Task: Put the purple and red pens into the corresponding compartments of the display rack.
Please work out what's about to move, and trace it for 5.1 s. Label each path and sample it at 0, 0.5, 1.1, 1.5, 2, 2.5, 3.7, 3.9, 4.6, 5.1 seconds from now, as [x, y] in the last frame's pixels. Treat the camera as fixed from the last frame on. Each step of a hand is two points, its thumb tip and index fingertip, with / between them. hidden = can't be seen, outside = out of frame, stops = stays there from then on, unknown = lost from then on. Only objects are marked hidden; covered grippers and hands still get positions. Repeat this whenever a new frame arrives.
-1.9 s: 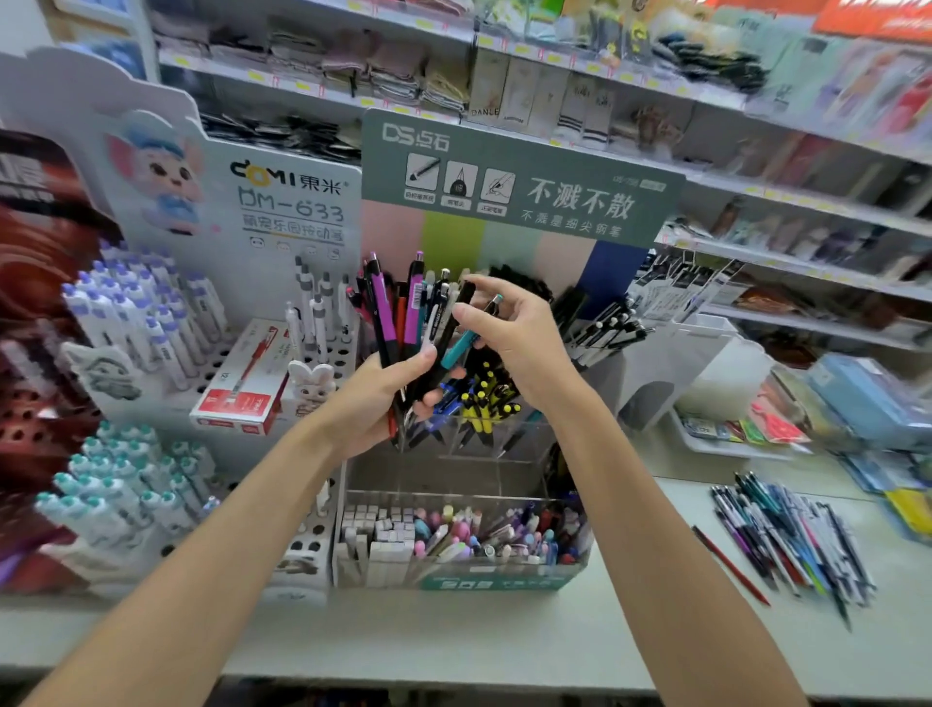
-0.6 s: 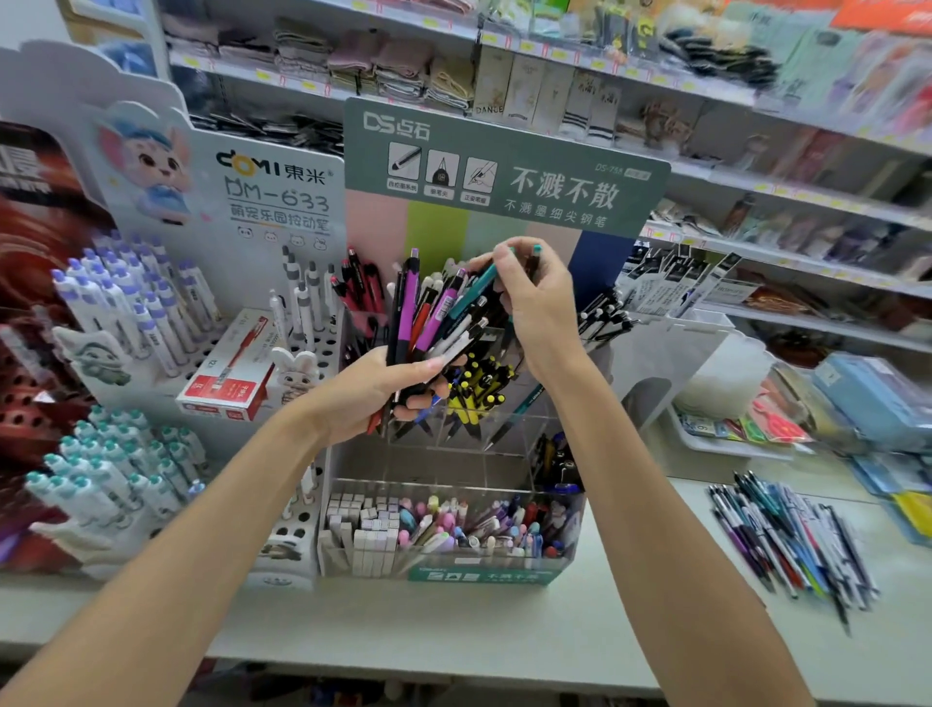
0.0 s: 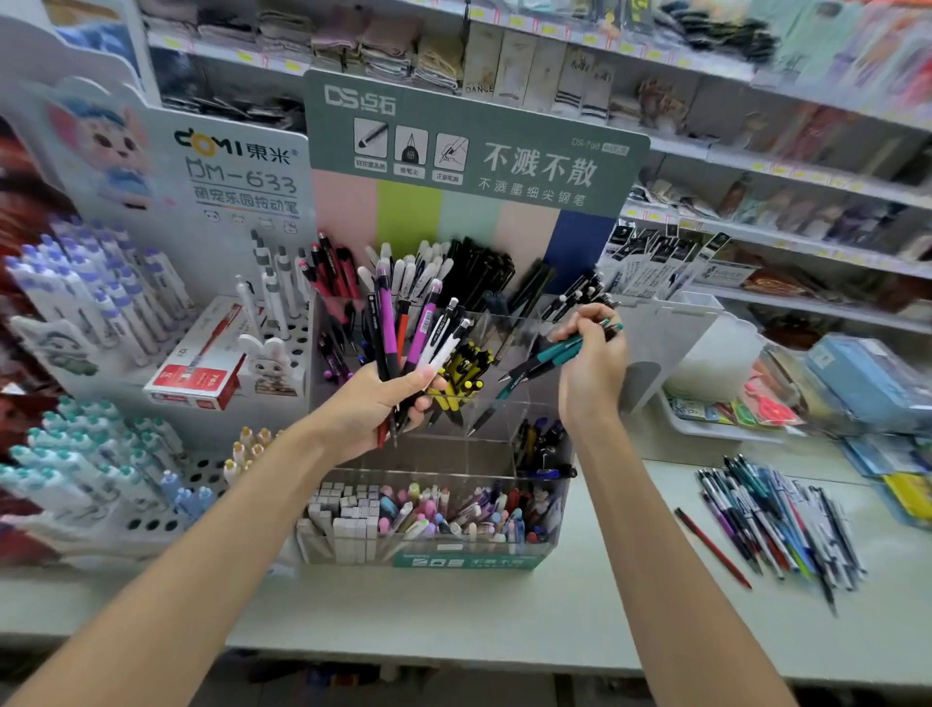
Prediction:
bunch of assorted pens: [408, 343] [410, 352] [399, 335] [370, 326] [404, 314] [476, 307] [445, 323] [403, 321] [310, 331] [256, 328]
teal pens: [550, 356] [513, 392] stops
white pens with black grips: hidden [449, 348] [486, 306] [411, 327] [573, 304] [610, 269] hidden hidden hidden hidden
purple pens: hidden hidden hidden hidden hidden [500, 302] [485, 307] [486, 274] [346, 308] [390, 297]
orange-red pen: hidden hidden hidden hidden hidden hidden hidden [418, 316] [289, 328] [248, 324]
left hand: [437, 370]/[446, 383] [444, 377]/[461, 372] [433, 364]/[450, 368] [403, 365]/[418, 364] [435, 348]/[455, 344] [507, 336]/[523, 340] [486, 348]/[500, 355] [446, 351]/[464, 361] [318, 332]/[349, 350] [272, 331]/[294, 333]
right hand: [577, 329]/[579, 318] [519, 350]/[526, 327] [520, 267]/[510, 265] [407, 288]/[412, 309] [613, 245]/[609, 241] [642, 233]/[640, 228] [501, 281]/[497, 285] [510, 247]/[504, 251] [353, 265]/[345, 280] [394, 264]/[382, 263]

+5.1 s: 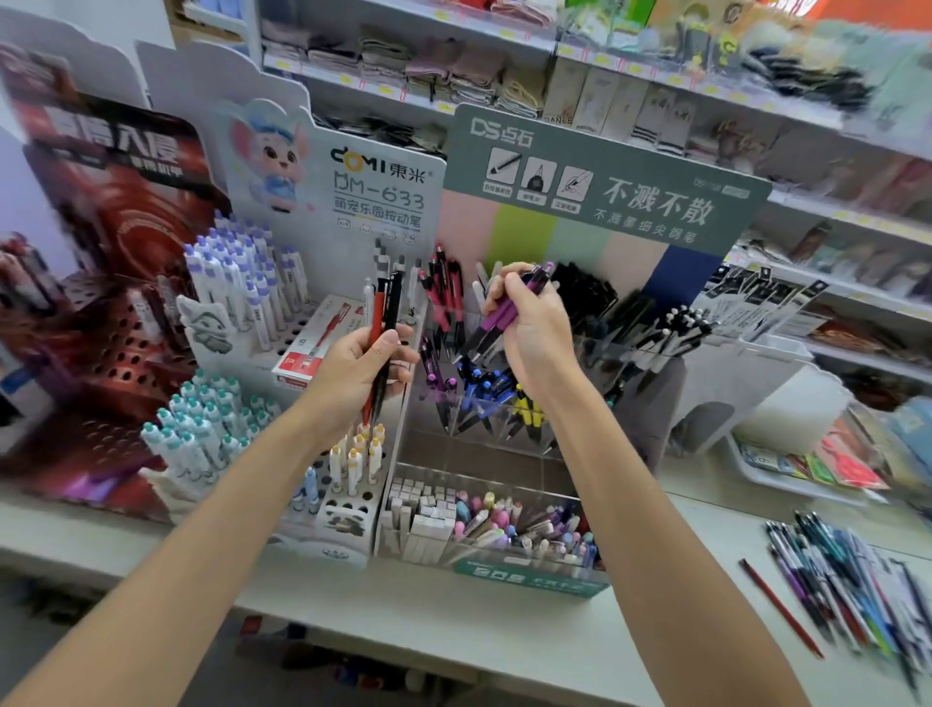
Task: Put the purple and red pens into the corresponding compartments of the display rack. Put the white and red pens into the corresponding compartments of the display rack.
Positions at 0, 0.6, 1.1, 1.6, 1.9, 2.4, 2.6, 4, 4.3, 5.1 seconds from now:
bunch of assorted pens: [382, 328] [382, 334] [434, 341] [542, 343] hidden hidden hidden hidden hidden hidden
purple pens: [504, 312] [451, 360] hidden hidden hidden hidden hidden hidden hidden hidden
black pens: hidden hidden [448, 328] [563, 335] [635, 292] [573, 297] [573, 297] hidden hidden hidden
orange-red pen: [376, 324] [377, 332] [430, 334] [524, 339] [513, 317] [490, 341] [502, 340] [618, 420] stops
dark red pen: [781, 608] [781, 608] [781, 608] [781, 608] [781, 608] [781, 608] [781, 608] [781, 608] [781, 608] [770, 544]
left hand: [394, 332]/[413, 336] [393, 340]/[411, 339] [442, 346]/[467, 349] [548, 352]/[562, 360] [533, 325]/[550, 325] [508, 333]/[530, 328] [524, 336]/[541, 327] [778, 571]/[771, 567] [805, 606]/[795, 604] [820, 565]/[765, 559]
right hand: [510, 282]/[504, 280] [439, 347]/[445, 336] [458, 313]/[455, 299] [568, 316]/[577, 294] [661, 261]/[711, 228] [572, 294]/[583, 273] [616, 279]/[620, 252] [867, 667]/[860, 634] outside/[916, 633] [890, 564]/[878, 542]

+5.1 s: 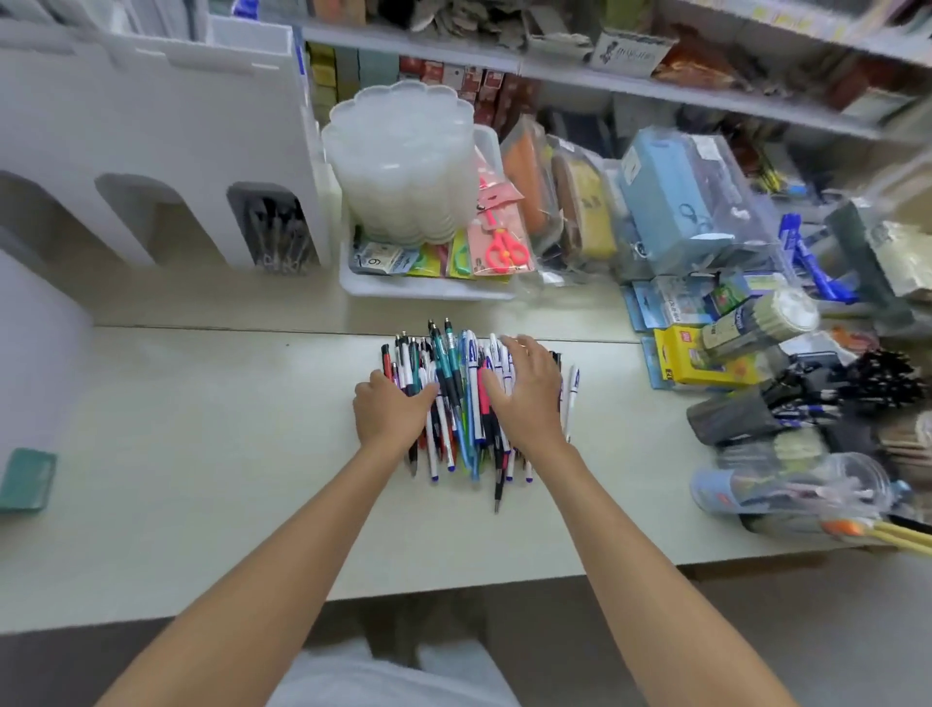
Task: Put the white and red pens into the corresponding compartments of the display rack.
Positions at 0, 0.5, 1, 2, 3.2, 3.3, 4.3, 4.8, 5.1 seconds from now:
bunch of white, purple and red pens: [414, 401] [421, 391] [415, 398] [346, 425] outside outside outside hidden outside
white pens with blue markings: hidden hidden hidden hidden [75, 246] outside hidden outside outside
left hand: [432, 383]/[385, 386] [438, 382]/[420, 386] [436, 393]/[406, 379] [394, 397]/[378, 382] outside outside outside unknown
right hand: [489, 369]/[502, 341] [464, 384]/[479, 340] [464, 385]/[481, 342] [338, 327]/[334, 332] outside outside unknown

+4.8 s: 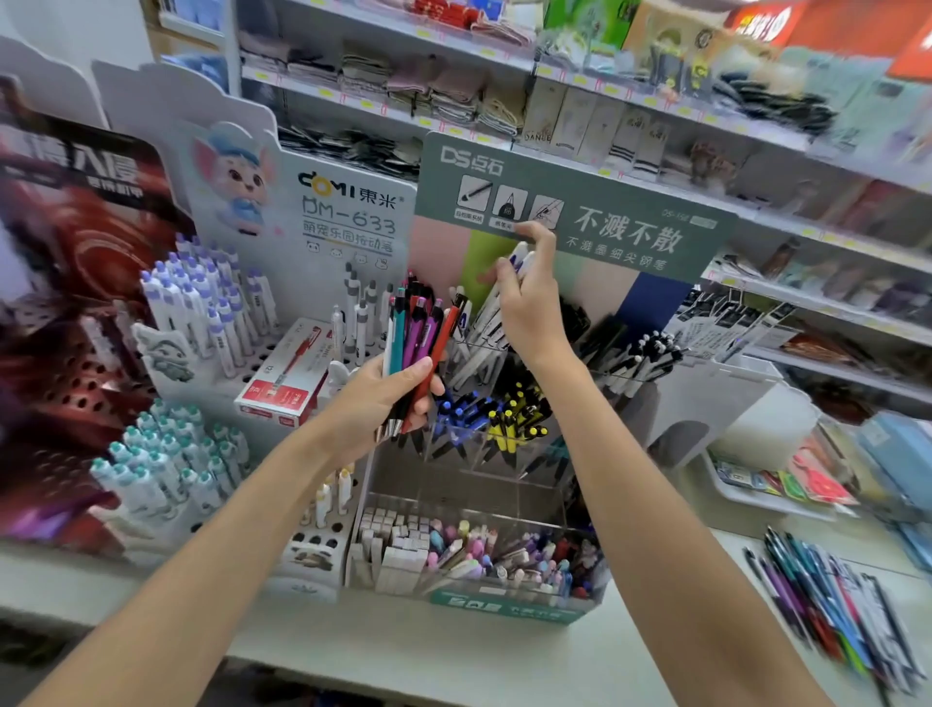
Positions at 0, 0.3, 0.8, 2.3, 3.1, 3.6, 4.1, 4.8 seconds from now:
bunch of white, purple and red pens: [414, 347] [413, 347] [444, 358] [356, 358] [364, 383] [517, 404] [536, 402] [544, 388]
white pens with blue markings: [498, 299] [469, 329] hidden [490, 327] stops
purple pens: [418, 338] [416, 336] [467, 345] [499, 348] [425, 401] hidden hidden hidden
orange-red pens: [441, 338] [437, 339] [473, 358] [382, 344] [382, 381] [571, 402] [594, 443] [592, 443]
white pen with black tip: hidden hidden hidden hidden hidden [528, 397] [548, 395] [698, 353]
left hand: [436, 363]/[445, 359] [430, 359]/[440, 356] [463, 358]/[479, 363] [379, 375]/[394, 375] [384, 392]/[408, 386] [540, 419]/[556, 426] [553, 418]/[557, 433] [545, 389]/[560, 405]
right hand: [505, 262]/[509, 240] [480, 290]/[479, 294] [480, 317]/[483, 306] [513, 318]/[529, 290] [440, 365]/[435, 348] [605, 367]/[611, 334] [614, 423]/[609, 396] [733, 340]/[745, 325]

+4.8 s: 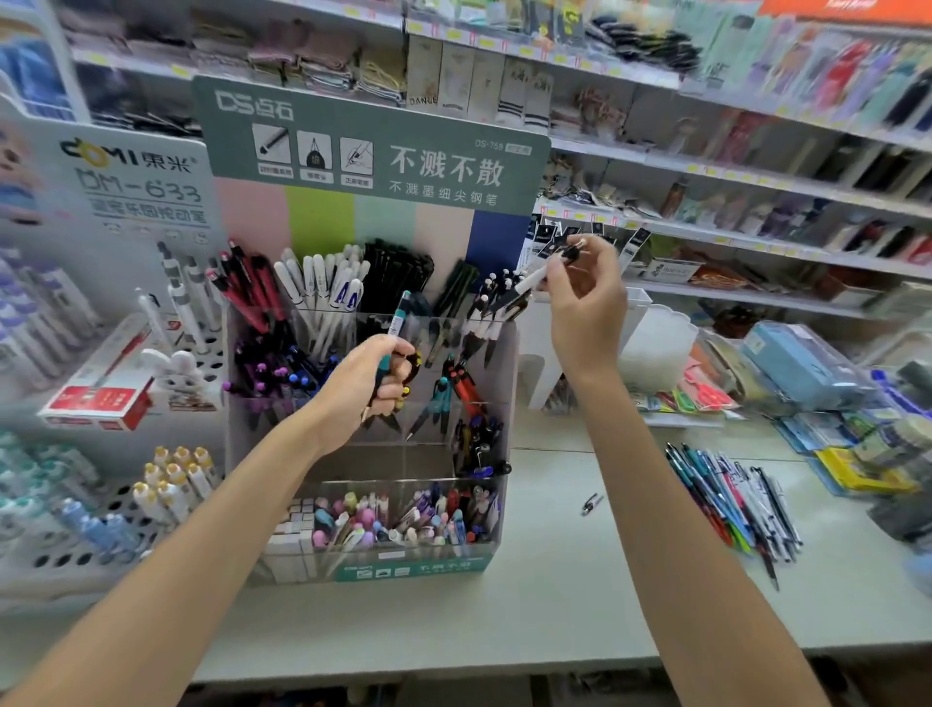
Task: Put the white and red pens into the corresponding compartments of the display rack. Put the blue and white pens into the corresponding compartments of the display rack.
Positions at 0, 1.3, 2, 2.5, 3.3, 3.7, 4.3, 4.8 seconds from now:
bunch of blue, white and green pens: hidden hidden hidden hidden [676, 489] [672, 486] [727, 475] [679, 429]
left hand: [395, 343]/[411, 357] [363, 409]/[362, 404] [614, 508]/[611, 502] [612, 502]/[599, 498] [698, 497]/[670, 493] [688, 493]/[671, 484] [774, 477]/[754, 470] [726, 438]/[701, 429]
right hand: [557, 263]/[567, 246] [453, 365]/[459, 336] [731, 557]/[724, 536] [778, 510]/[761, 494] [745, 496]/[740, 476] [740, 497]/[740, 474] [708, 420]/[690, 409] [720, 442]/[675, 449]

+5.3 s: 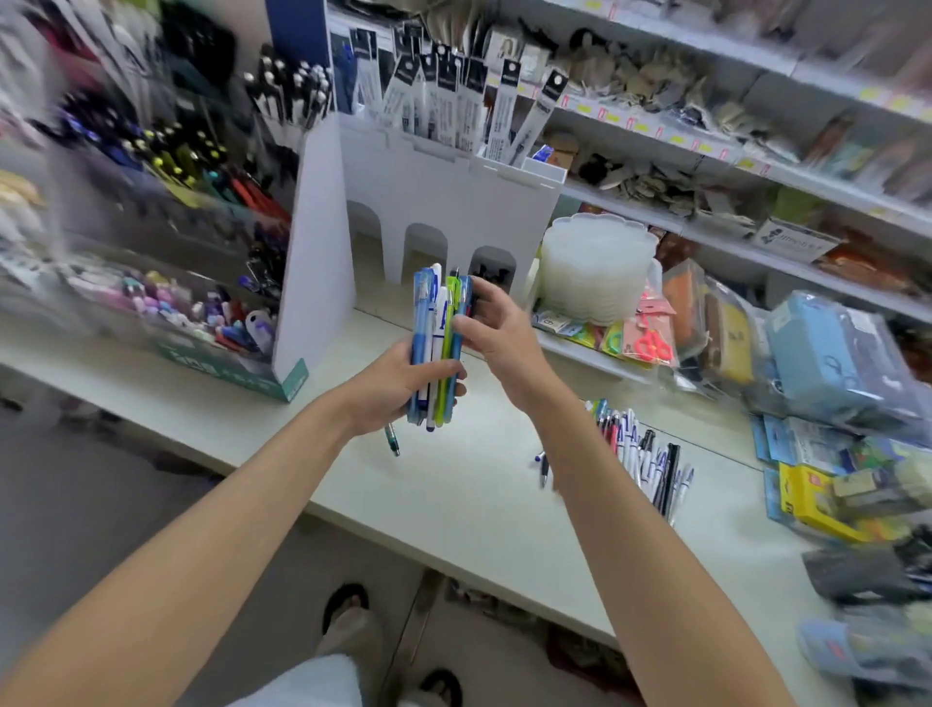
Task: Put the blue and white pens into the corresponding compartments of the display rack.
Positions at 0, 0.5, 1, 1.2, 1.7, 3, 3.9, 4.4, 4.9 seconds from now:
bunch of blue, white and green pens: [437, 346] [373, 301] [327, 262] [276, 247] [93, 156] outside outside outside outside
light blue pens: hidden hidden [352, 282] [314, 251] [133, 178] [48, 131] [87, 97] [13, 103] [21, 101]
left hand: [463, 361]/[459, 341] [386, 319]/[397, 306] [341, 281]/[355, 277] [291, 265]/[309, 261] [108, 195]/[122, 174] outside outside outside outside
right hand: [454, 320]/[462, 285] [397, 278]/[417, 254] [363, 213]/[374, 209] [317, 192]/[319, 192] [133, 119]/[143, 120] [58, 80]/[39, 81] [102, 17]/[73, 18] outside [44, 64]/outside

